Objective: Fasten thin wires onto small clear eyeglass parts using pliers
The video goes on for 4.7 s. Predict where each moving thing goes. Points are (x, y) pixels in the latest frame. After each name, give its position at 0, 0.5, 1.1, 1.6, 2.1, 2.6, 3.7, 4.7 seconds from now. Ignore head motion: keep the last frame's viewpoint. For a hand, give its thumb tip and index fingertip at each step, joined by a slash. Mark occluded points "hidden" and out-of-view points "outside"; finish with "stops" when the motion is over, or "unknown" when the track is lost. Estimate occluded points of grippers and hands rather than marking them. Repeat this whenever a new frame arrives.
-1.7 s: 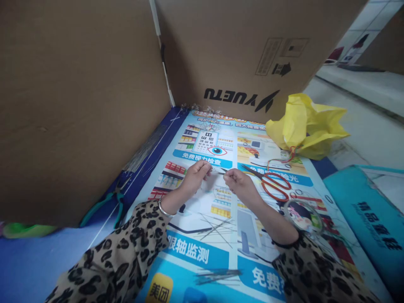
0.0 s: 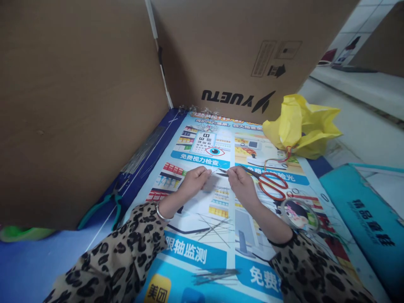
left hand: (210, 170)/(208, 179) (211, 169)/(208, 179) (210, 170)/(206, 178) (206, 165)/(204, 173) (207, 166)/(204, 173) (204, 164)/(202, 172) stops

